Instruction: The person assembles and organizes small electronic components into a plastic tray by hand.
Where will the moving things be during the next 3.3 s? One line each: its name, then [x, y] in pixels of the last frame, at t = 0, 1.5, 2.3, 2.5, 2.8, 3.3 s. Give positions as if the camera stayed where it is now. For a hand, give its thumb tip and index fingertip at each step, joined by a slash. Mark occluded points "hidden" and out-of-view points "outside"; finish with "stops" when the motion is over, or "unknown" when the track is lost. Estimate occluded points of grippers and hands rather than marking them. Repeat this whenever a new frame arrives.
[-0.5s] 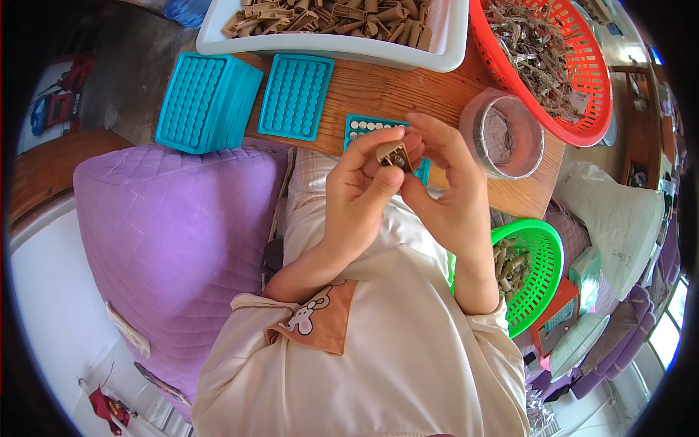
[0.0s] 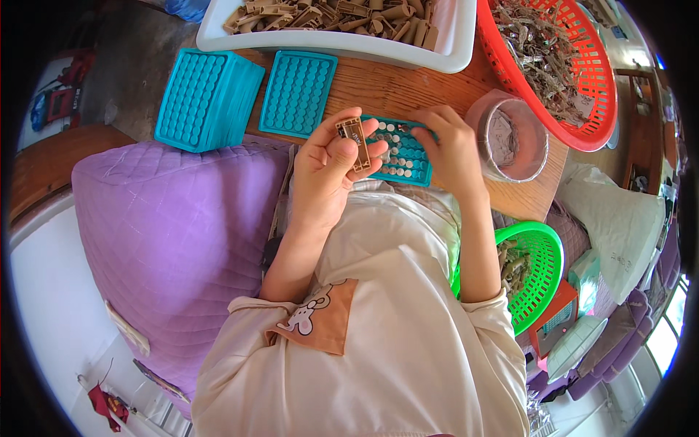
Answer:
small brown plastic component housing: [354, 143] [366, 163] [381, 170] [382, 170] [381, 172] [364, 181]
left hand: [352, 140]/[354, 111] [367, 176]/[374, 148] [387, 192]/[386, 155] [386, 190]/[387, 154] [381, 187]/[391, 160] [362, 170]/[377, 161]
right hand: [419, 128]/[418, 116] [377, 177]/[379, 165] [391, 178]/[393, 170] [395, 178]/[397, 170] [396, 181]/[397, 173] [421, 163]/[423, 153]

